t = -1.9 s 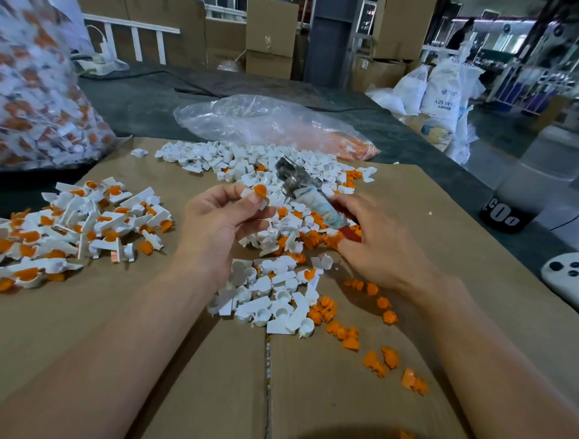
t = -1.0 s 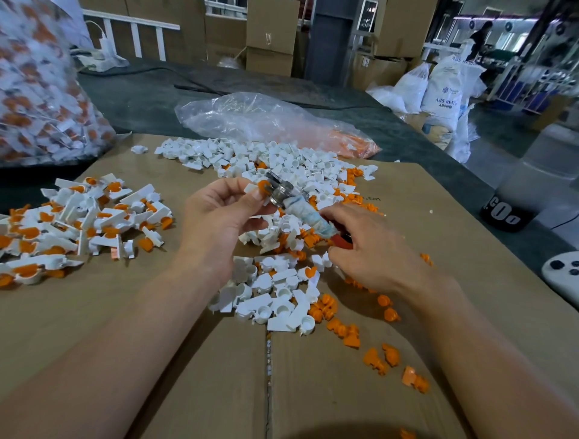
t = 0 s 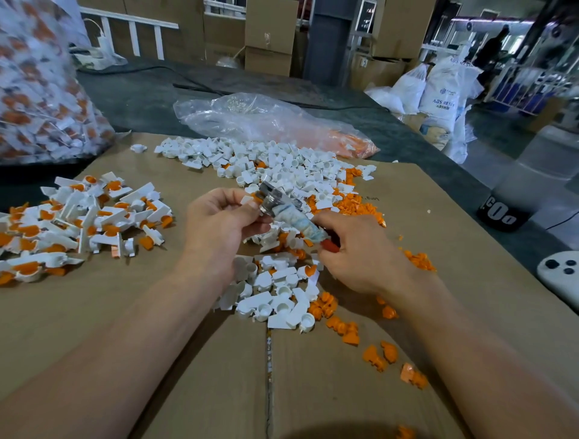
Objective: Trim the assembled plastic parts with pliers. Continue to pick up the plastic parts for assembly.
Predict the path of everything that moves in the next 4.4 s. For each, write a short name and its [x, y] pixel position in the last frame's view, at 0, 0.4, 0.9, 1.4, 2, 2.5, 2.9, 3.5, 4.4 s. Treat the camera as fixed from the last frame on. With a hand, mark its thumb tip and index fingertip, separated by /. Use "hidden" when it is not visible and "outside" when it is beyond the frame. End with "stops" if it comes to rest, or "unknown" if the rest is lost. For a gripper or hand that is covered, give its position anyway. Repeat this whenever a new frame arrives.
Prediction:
pliers with taped red and black handles: [300, 223] [304, 219] [334, 217] [332, 228] [332, 230] [332, 231] [315, 206] stops
assembled white and orange plastic part: [253, 200] [256, 195] [148, 173] hidden hidden hidden hidden hidden hidden
white plastic part: hidden hidden hidden hidden hidden hidden [274, 238] [264, 215] [266, 217]
left hand: [259, 208]/[256, 204] [262, 201]/[257, 200] [147, 170]/[170, 178] [134, 190]/[144, 183] [286, 236]/[284, 227] [288, 237]/[278, 226] [269, 221]/[275, 225] [265, 207]/[270, 218] [268, 212]/[272, 217]
right hand: [313, 242]/[307, 236] [315, 241]/[309, 227] [324, 237]/[342, 197] [323, 249]/[343, 206] [319, 246]/[339, 214] [319, 245]/[338, 213] [320, 243]/[338, 208] [278, 238]/[270, 223] [287, 241]/[267, 235]

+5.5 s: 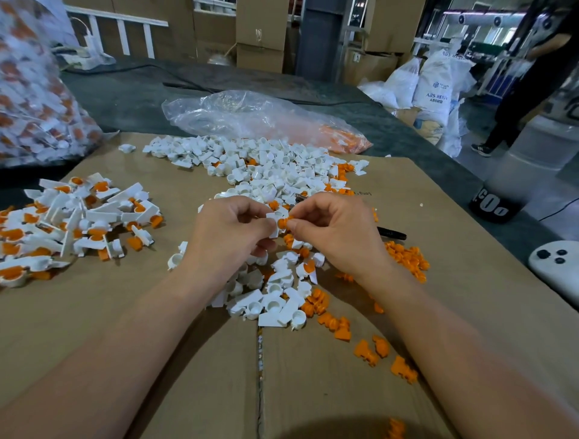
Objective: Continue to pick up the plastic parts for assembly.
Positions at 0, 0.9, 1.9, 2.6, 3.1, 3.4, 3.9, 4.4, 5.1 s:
orange plastic cap: [283, 224] [285, 231] [290, 233] [289, 231] [290, 232] [289, 232] [287, 230] [287, 230] [284, 225]
left hand: [274, 222]/[276, 220] [278, 224]/[286, 226] [291, 235]/[286, 232] [287, 236]/[284, 234] [287, 235]/[284, 236] [287, 236]/[284, 236] [286, 235]/[284, 236] [285, 237]/[282, 235] [283, 231]/[278, 227]
right hand: [282, 220]/[288, 218] [284, 236]/[281, 226] [280, 245]/[278, 224] [283, 239]/[276, 215] [284, 243]/[285, 216] [280, 244]/[280, 217] [282, 240]/[280, 217] [282, 238]/[277, 211] [330, 193]/[335, 182]

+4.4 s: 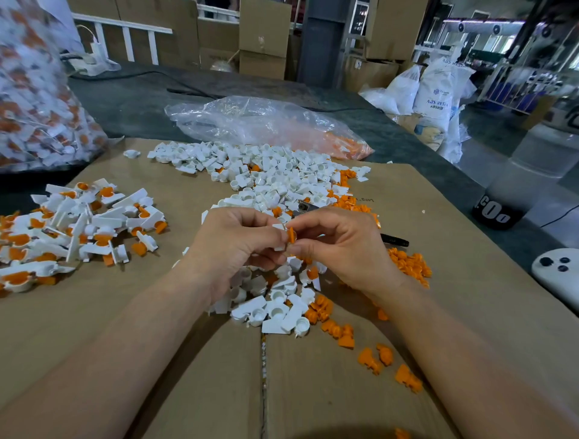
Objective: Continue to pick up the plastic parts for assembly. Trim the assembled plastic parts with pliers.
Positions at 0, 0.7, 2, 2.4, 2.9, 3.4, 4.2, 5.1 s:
pliers with taped red and black handles: [394, 240] [394, 240] [330, 224] [322, 210] [308, 215] [305, 221] [299, 224] [315, 222]
white plastic part: [280, 233] [278, 229] [281, 223] [259, 207] [251, 196] [250, 196] [246, 202] [221, 180]
orange plastic cap: [291, 235] [288, 230] [282, 219] [267, 205] [259, 192] [258, 194] [254, 202] [214, 174]
left hand: [289, 242]/[286, 240] [287, 236]/[282, 232] [281, 223]/[279, 218] [266, 209]/[264, 205] [260, 196]/[257, 196] [260, 199]/[259, 197] [256, 205]/[255, 203] [216, 177]/[225, 184]
right hand: [285, 243]/[281, 217] [333, 199]/[338, 188] [345, 242]/[347, 213] [336, 229]/[326, 198] [321, 238]/[312, 206] [318, 246]/[313, 233] [315, 243]/[312, 240] [310, 238]/[325, 211]

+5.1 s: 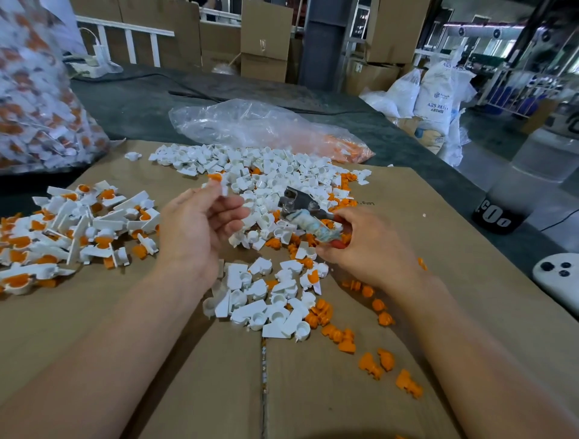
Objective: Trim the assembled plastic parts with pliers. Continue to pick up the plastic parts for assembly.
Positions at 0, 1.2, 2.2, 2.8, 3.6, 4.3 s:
pliers with taped red and black handles: [315, 225] [328, 235] [313, 212] stops
white plastic part: hidden [258, 234] [270, 224] [282, 240] [290, 245] [292, 249]
orange plastic cap: hidden hidden [346, 284] [325, 232] [299, 239] [300, 242]
left hand: [217, 180]/[225, 187] [270, 232]/[267, 226] [274, 229]/[277, 225] [281, 234]/[290, 231] [289, 252]/[296, 237] [292, 255]/[303, 247]
right hand: [310, 241]/[325, 214] [311, 255]/[337, 223] [337, 288]/[328, 270] [313, 234]/[308, 224] [296, 242]/[296, 236] [296, 244]/[296, 241]

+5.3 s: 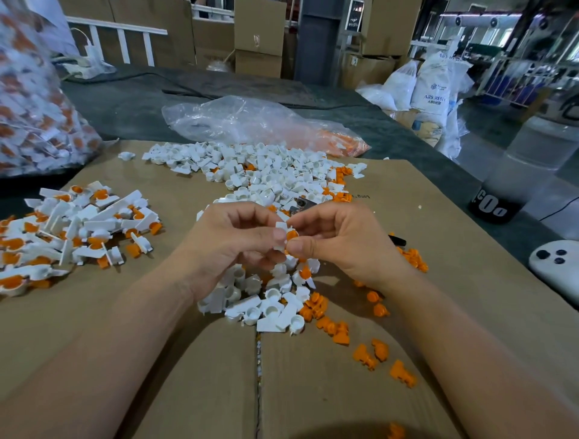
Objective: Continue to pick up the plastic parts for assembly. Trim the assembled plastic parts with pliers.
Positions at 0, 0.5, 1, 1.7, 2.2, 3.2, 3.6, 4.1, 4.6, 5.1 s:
pliers with taped red and black handles: [303, 204] [303, 204] [303, 204] [303, 204] [303, 204] [323, 231] [326, 216] [315, 198] [296, 214] [297, 217]
white plastic part: [281, 231] [272, 237] [272, 232] [275, 237] [275, 235] [276, 225] [272, 221] [247, 198] [238, 190] [240, 194]
orange plastic cap: [291, 235] [285, 237] [282, 230] [287, 237] [286, 235] [277, 222] [273, 216] [252, 192] [246, 187] [248, 192]
left hand: [288, 242]/[287, 234] [282, 244]/[280, 243] [280, 237]/[277, 236] [284, 245]/[281, 243] [285, 242]/[279, 241] [278, 229]/[274, 225] [274, 224]/[272, 224] [256, 197]/[252, 199] [248, 192]/[246, 191] [250, 194]/[247, 196]
right hand: [289, 252]/[283, 228] [275, 254]/[268, 222] [278, 243]/[271, 212] [280, 244]/[271, 214] [278, 250]/[271, 214] [321, 259]/[342, 222] [335, 235]/[348, 224] [330, 225]/[324, 200] [310, 239]/[305, 212] [309, 241]/[307, 233]

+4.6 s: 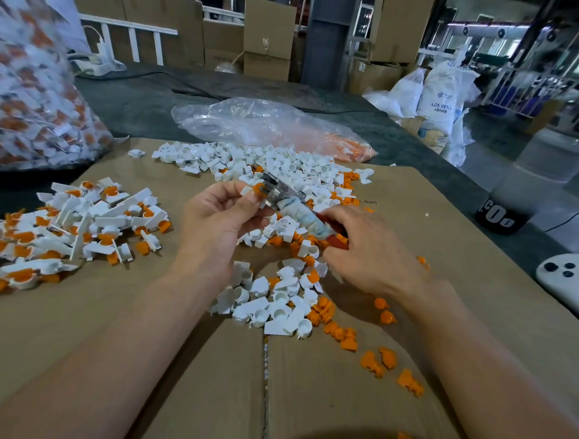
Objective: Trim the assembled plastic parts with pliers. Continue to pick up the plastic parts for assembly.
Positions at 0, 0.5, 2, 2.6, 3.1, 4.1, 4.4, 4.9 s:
pliers with taped red and black handles: [306, 217] [307, 221] [325, 210] [332, 230] [330, 233] [333, 228] stops
white plastic part: [250, 192] [251, 196] [225, 180] hidden hidden hidden hidden hidden
orange plastic cap: [258, 189] [260, 194] [217, 175] hidden hidden hidden hidden hidden
white plastic part: hidden hidden hidden hidden [291, 250] [288, 234] stops
small bunch of orange plastic caps: [321, 310] [321, 310] [321, 310] [321, 310] [321, 310] [321, 310] [316, 284] [311, 253]
left hand: [260, 194]/[258, 194] [261, 196]/[258, 198] [217, 175]/[234, 190] [135, 191]/[148, 191] [297, 254]/[293, 246] [289, 238]/[289, 231] [283, 238]/[288, 230] [281, 240]/[293, 224]
right hand: [318, 243]/[313, 216] [318, 245]/[315, 237] [323, 228]/[338, 208] [326, 251]/[348, 215] [318, 257]/[346, 222] [314, 339]/[309, 289] [301, 297]/[302, 275] [306, 262]/[295, 241]

